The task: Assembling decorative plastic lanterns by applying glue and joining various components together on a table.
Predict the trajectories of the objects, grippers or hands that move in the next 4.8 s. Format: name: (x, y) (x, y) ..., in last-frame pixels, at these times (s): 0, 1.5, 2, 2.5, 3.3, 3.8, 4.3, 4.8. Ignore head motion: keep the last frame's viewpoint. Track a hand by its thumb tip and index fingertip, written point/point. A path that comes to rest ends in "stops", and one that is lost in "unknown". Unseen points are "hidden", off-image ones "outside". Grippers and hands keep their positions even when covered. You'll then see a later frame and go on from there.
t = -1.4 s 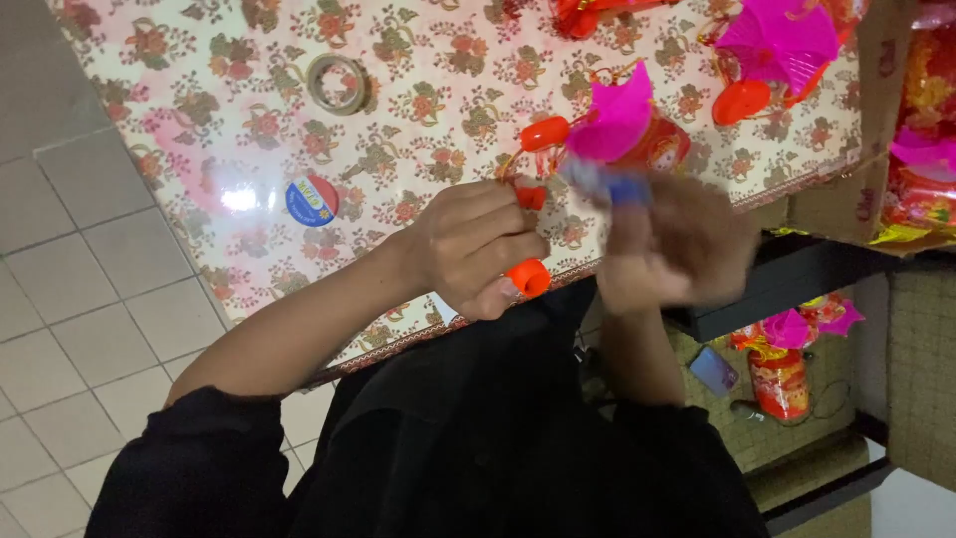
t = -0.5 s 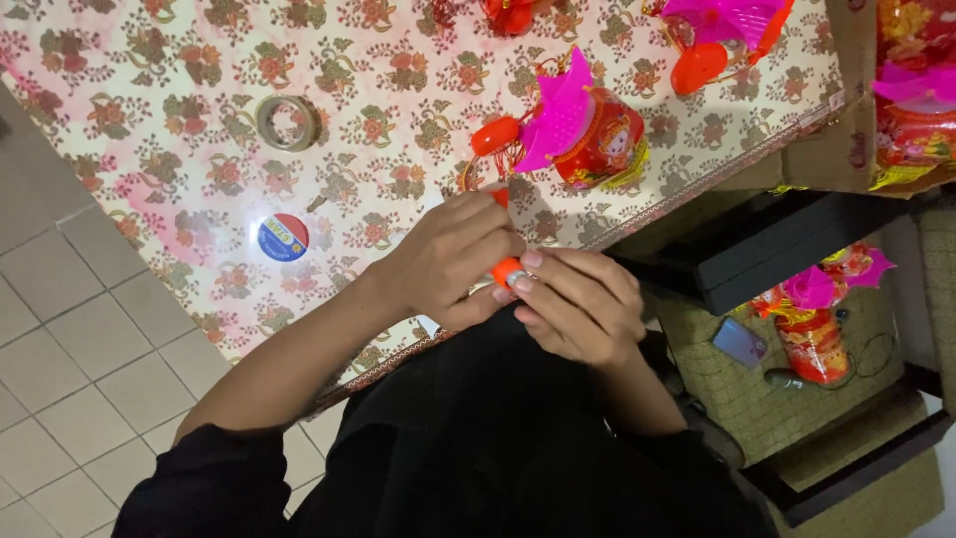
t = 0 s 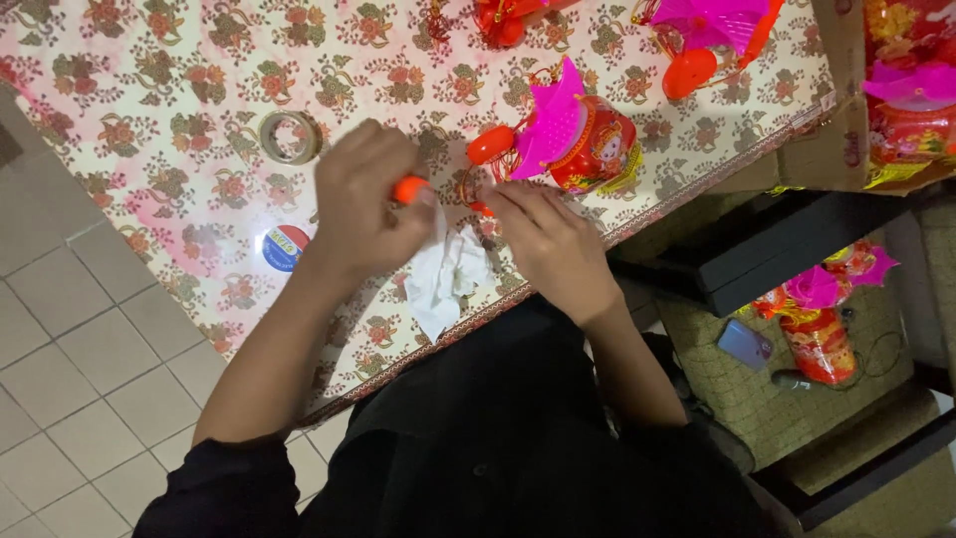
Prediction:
orange handle tube: (406, 190) (545, 258) (561, 272) (548, 264) (549, 257) (543, 259) (548, 250) (550, 248)
orange handle cap: (482, 206) (577, 269) (580, 286) (594, 286) (601, 280) (606, 279) (606, 278) (600, 271)
left hand: (421, 194)/(418, 193) (552, 273)/(563, 243) (567, 280)/(572, 264) (565, 276)/(576, 261) (555, 268)/(563, 239) (535, 274)/(540, 221) (538, 256)/(532, 181) (538, 246)/(549, 200)
right hand: (500, 207)/(486, 199) (582, 267)/(583, 258) (581, 283)/(585, 267) (602, 284)/(599, 266) (601, 287)/(604, 260) (615, 283)/(612, 256) (614, 283)/(614, 257) (609, 275)/(611, 251)

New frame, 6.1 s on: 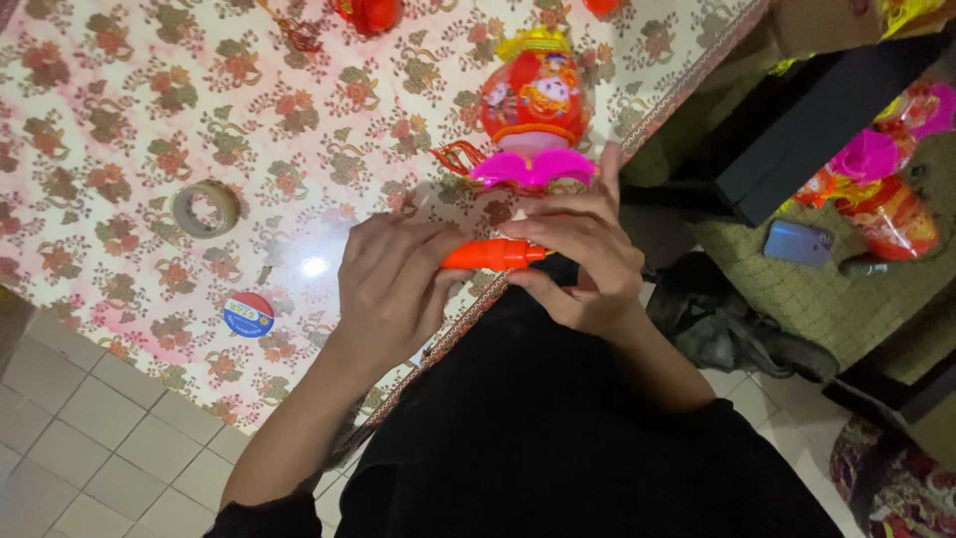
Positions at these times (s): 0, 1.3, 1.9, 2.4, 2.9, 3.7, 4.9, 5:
red lantern with pink top: (535, 111) (504, 143) (475, 175) (457, 184) (464, 176) (507, 75) (483, 31) (483, 31)
orange handle tube: (463, 256) (412, 228) (361, 211) (361, 221) (355, 200) (298, 188) (363, 206) (362, 204)
orange handle cap: (521, 254) (428, 180) (361, 156) (359, 170) (355, 146) (332, 145) (405, 186) (404, 182)
left hand: (473, 268)/(472, 230) (394, 253)/(426, 200) (353, 229)/(402, 201) (352, 223)/(394, 229) (357, 220)/(393, 206) (313, 190)/(303, 162) (357, 216)/(355, 192) (352, 208)/(353, 192)
right hand: (488, 280)/(506, 223) (529, 201)/(496, 93) (547, 137)/(469, 138) (524, 154)/(456, 148) (538, 149)/(464, 150) (498, 132)/(548, 25) (429, 231)/(437, 180) (415, 229)/(436, 174)

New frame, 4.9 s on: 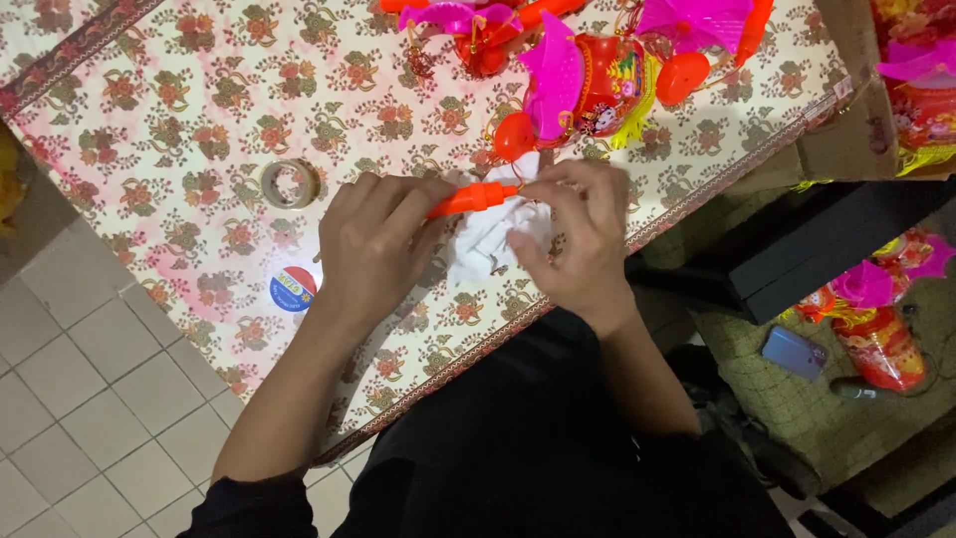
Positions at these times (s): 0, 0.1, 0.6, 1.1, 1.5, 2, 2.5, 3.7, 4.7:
orange handle tube: (451, 203) (455, 200) (453, 211) (458, 219) (469, 217) (469, 224) (475, 225) (444, 218) (451, 238)
orange handle cap: (497, 193) (501, 188) (508, 207) (509, 216) (510, 216) (513, 222) (518, 228) (542, 207) (487, 181)
blue and white battery: hidden hidden hidden hidden hidden hidden hidden (470, 207) (559, 162)
left hand: (441, 211)/(452, 188) (442, 202)/(453, 186) (456, 212)/(467, 201) (487, 251)/(461, 200) (462, 217)/(456, 208) (479, 237)/(467, 214) (489, 239)/(472, 214) (457, 229)/(471, 216) (471, 257)/(474, 220)
right hand: (510, 235)/(523, 195) (500, 230)/(527, 188) (486, 221)/(493, 194) (489, 232)/(492, 199) (492, 230)/(494, 197) (497, 237)/(497, 202) (495, 244)/(500, 209) (513, 222)/(524, 204) (581, 170)/(585, 163)

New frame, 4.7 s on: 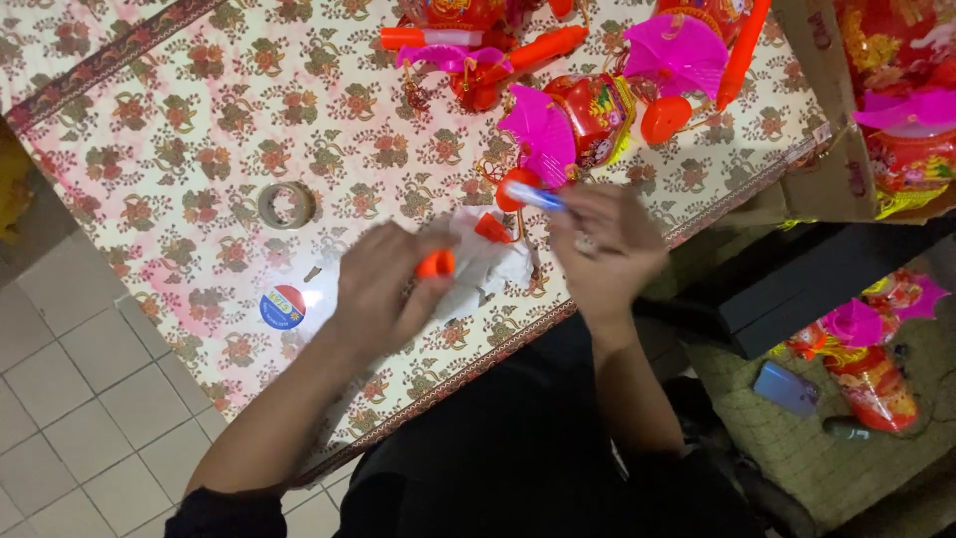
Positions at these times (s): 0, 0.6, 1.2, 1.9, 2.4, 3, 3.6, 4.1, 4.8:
orange handle tube: (433, 265) (437, 344) (387, 253) (272, 189) (278, 160) (337, 185) (416, 233) (401, 235) (442, 260)
orange handle cap: (491, 229) (491, 229) (491, 229) (491, 229) (491, 229) (491, 229) (459, 210) (477, 220) (454, 265)
blue and white battery: (535, 197) (473, 177) (414, 158) (400, 167) (390, 174) stops
blue and white battery: hidden hidden hidden hidden (427, 144) (398, 159) (400, 168) stops
roll of tape: (285, 205) (282, 208) (398, 164) stops
left hand: (451, 284)/(457, 248) (449, 369)/(467, 308) (394, 257)/(408, 227) (363, 173)/(352, 181) (278, 162)/(276, 148) (375, 198)/(372, 153) (435, 245)/(427, 233) (434, 253)/(431, 223) (460, 273)/(460, 250)
right hand: (560, 204)/(563, 198) (310, 207)/(300, 213) (420, 176)/(396, 150) (364, 204)/(345, 194) (413, 159)/(417, 140) (411, 156)/(401, 138) (465, 216)/(452, 192) (477, 230)/(505, 204) (461, 266)/(461, 266)

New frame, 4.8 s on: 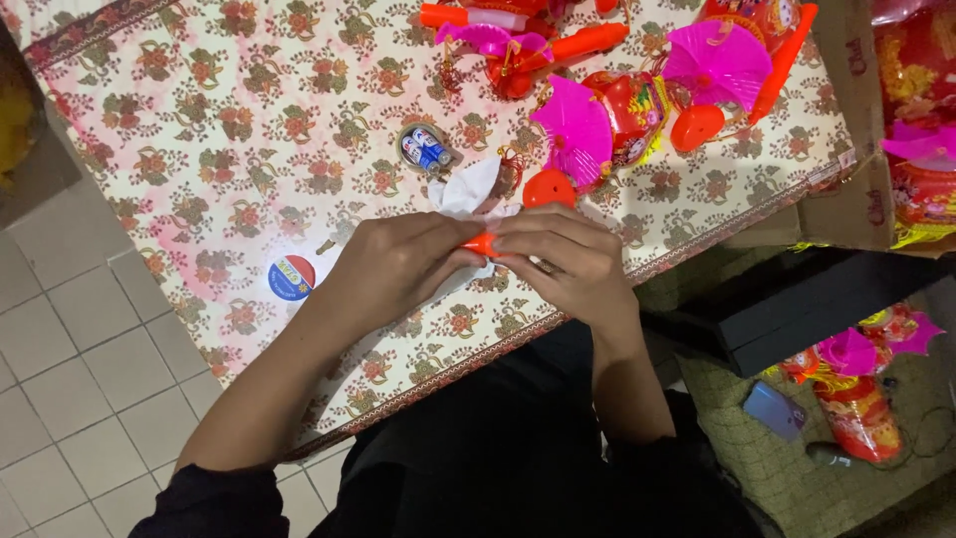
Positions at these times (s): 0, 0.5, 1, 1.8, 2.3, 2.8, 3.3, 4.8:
red lantern with pink top: (612, 123) (612, 123) (612, 123) (612, 123) (612, 123) (612, 123) (612, 123) (417, 151)
orange handle tube: (469, 242) (480, 244) (447, 254) (479, 218) (487, 246) (490, 258) (496, 246) (327, 134)
orange handle cap: (493, 245) (514, 244) (498, 262) (562, 252) (565, 266) (556, 266) (559, 260) (268, 85)
crumpled white tissue: (468, 194) (468, 194) (468, 194) (468, 194) (468, 194) (468, 194) (468, 194) (442, 279)
left hand: (486, 257)/(488, 234) (479, 254)/(494, 234) (452, 219)/(445, 255) (431, 205)/(436, 222) (461, 231)/(460, 223) (489, 269)/(493, 243) (477, 242)/(479, 235) (373, 189)/(374, 127)
right hand: (488, 251)/(489, 251) (499, 253)/(503, 245) (494, 270)/(490, 274) (536, 252)/(545, 256) (543, 272)/(561, 260) (535, 272)/(553, 260) (543, 279)/(563, 238) (435, 272)/(448, 231)

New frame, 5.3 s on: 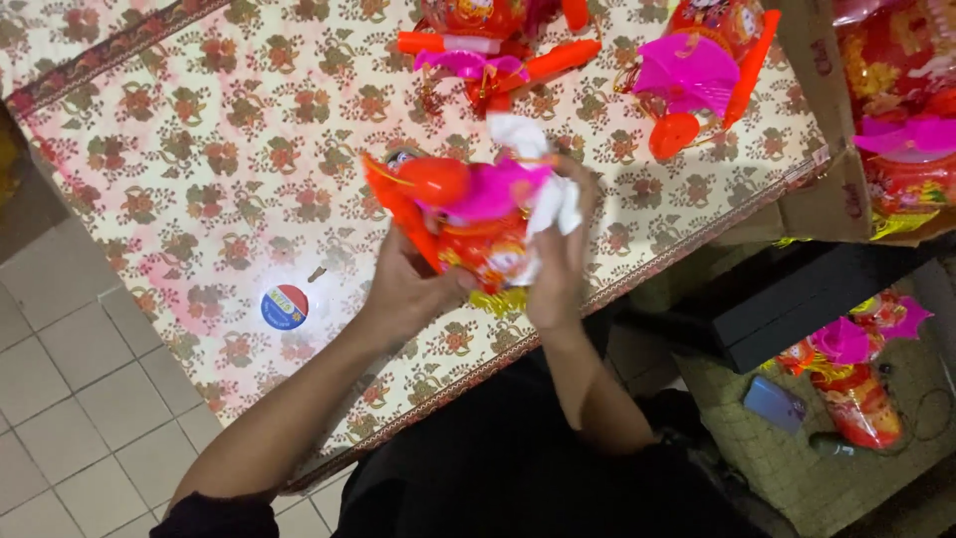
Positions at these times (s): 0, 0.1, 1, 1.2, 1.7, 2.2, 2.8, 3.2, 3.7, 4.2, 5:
red lantern with pink top: (481, 232) (454, 209) (477, 220) (480, 228) (462, 223) (471, 237) (467, 220) (477, 230) (461, 196) (480, 216) (474, 211)
orange handle tube: (412, 224) (381, 208) (394, 203) (403, 203) (369, 173) (361, 171) (371, 192) (384, 198) (387, 200) (394, 224) (384, 204)
orange handle cap: (378, 176) (339, 166) (350, 154) (373, 154) (342, 137) (333, 139) (331, 146) (345, 148) (335, 148) (347, 192) (339, 158)
crumpled white tissue: (547, 202) (507, 210) (542, 204) (556, 212) (527, 227) (573, 209) (528, 219) (547, 222) (523, 211) (577, 213) (539, 213)
left hand: (478, 286)/(446, 230) (453, 266)/(418, 222) (473, 259)/(419, 203) (452, 252)/(425, 209) (445, 256)/(415, 172) (434, 236)/(413, 162) (426, 217)/(413, 174) (438, 248)/(427, 254) (454, 245)/(408, 170) (474, 264)/(438, 200) (445, 250)/(410, 209)
right hand: (539, 209)/(556, 157) (487, 247)/(514, 158) (525, 206)/(522, 177) (541, 214)/(533, 187) (481, 255)/(499, 207) (566, 188)/(565, 189) (510, 242)/(521, 195) (489, 258)/(527, 229) (517, 230)/(537, 187) (601, 208)/(567, 182) (523, 213)/(556, 186)

